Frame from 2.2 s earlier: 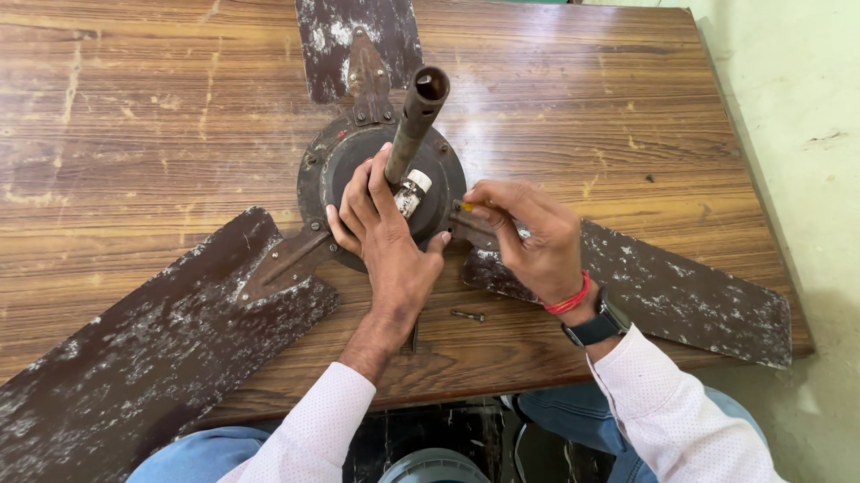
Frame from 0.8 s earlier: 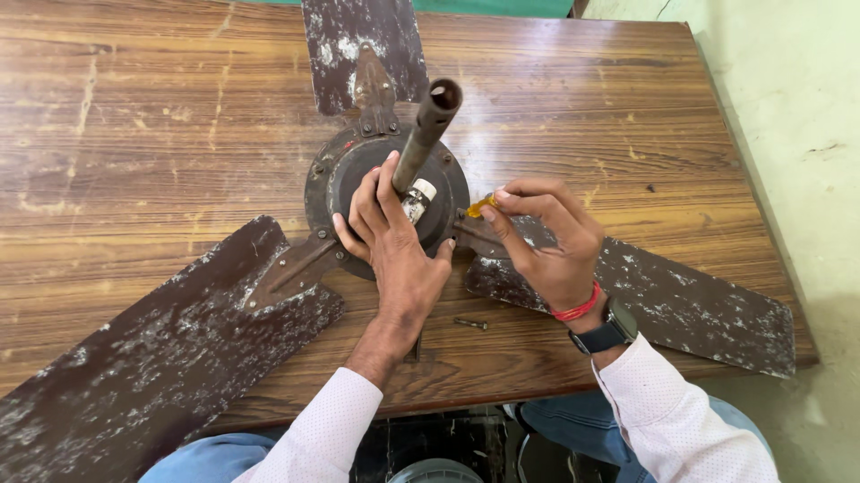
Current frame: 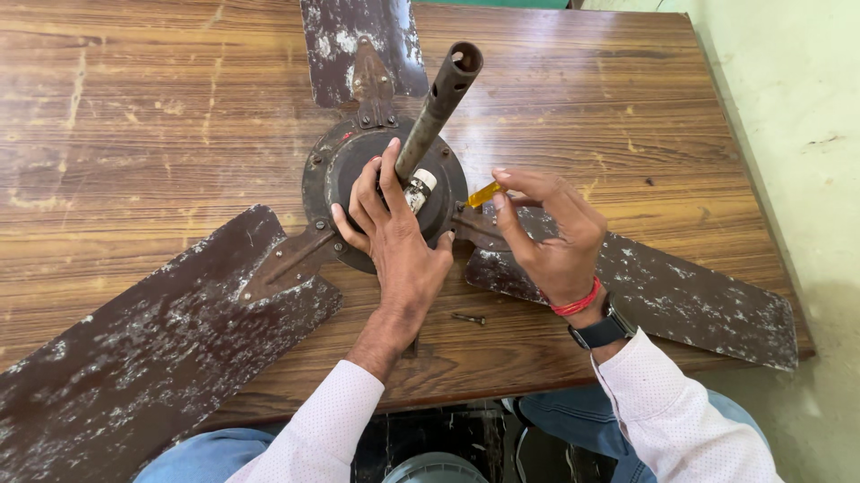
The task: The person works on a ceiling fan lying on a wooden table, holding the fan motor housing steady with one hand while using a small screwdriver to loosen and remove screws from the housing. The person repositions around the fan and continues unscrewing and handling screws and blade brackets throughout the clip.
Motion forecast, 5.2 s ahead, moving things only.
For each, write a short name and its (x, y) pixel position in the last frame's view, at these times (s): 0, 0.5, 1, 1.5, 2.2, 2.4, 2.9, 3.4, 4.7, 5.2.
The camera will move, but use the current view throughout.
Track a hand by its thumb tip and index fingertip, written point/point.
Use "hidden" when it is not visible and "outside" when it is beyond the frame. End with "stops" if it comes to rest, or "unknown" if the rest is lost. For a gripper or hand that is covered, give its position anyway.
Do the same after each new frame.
left hand: (450, 238)/(392, 145) (449, 237)/(392, 145) (449, 237)/(393, 146) (449, 235)/(391, 144) (449, 234)/(391, 144) (449, 235)/(391, 143) (449, 234)/(391, 144) (449, 235)/(391, 144) (451, 220)/(380, 148) (454, 220)/(386, 146)

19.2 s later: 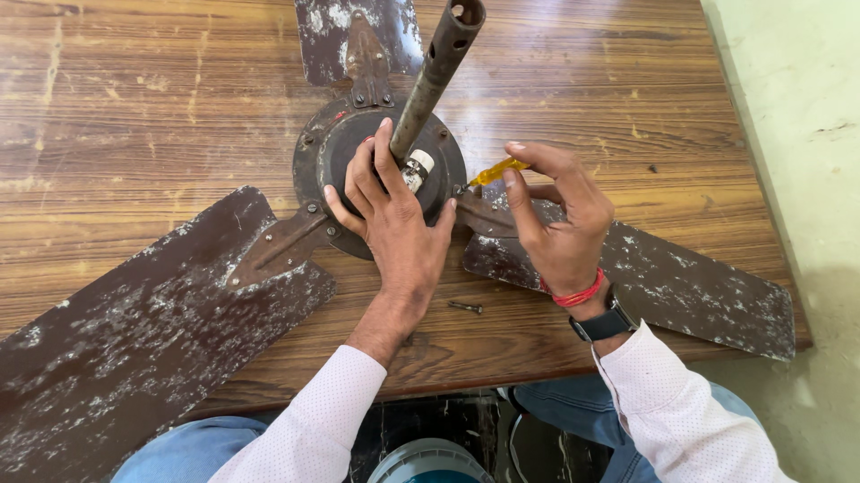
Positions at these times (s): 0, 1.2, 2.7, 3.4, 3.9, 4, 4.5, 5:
small yellow screwdriver: (493, 172) hidden (520, 198) (500, 242) (483, 265) (485, 264) (501, 257) (539, 225)
worn brown fan blade with bracket: (642, 275) (642, 275) (671, 277) (780, 339) stops
small metal screw: (460, 189) (474, 276) stops
left hand: (454, 206)/(383, 127) (453, 205)/(384, 127) (448, 204)/(382, 125) (447, 208)/(384, 125) (445, 208)/(387, 124) (444, 209)/(388, 123) (428, 223)/(386, 128) (396, 218)/(407, 118)
right hand: (509, 172)/(514, 149) (501, 187)/(479, 174) (483, 220)/(500, 186) (482, 247)/(477, 236) (467, 280)/(463, 265) (468, 281)/(465, 262) (477, 267)/(479, 249) (506, 227)/(511, 204)

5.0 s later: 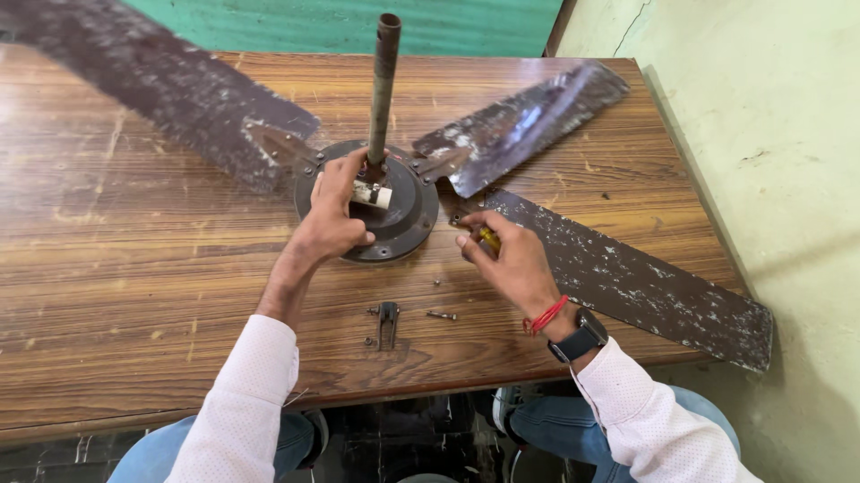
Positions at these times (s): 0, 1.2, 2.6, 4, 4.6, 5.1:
small yellow screwdriver: (488, 237) hidden (508, 223) (459, 196) (451, 199) (444, 201)
brown ceiling fan with downrod: (367, 199) (363, 203) (360, 224) stops
left hand: (369, 236)/(375, 154) (390, 180)/(381, 184) (415, 206)/(367, 168) (431, 254)/(365, 183) stops
right hand: (458, 239)/(465, 222) (470, 263)/(458, 239) (512, 222)/(482, 183) (451, 200)/(464, 168) (443, 204)/(453, 172) (439, 203)/(442, 174)

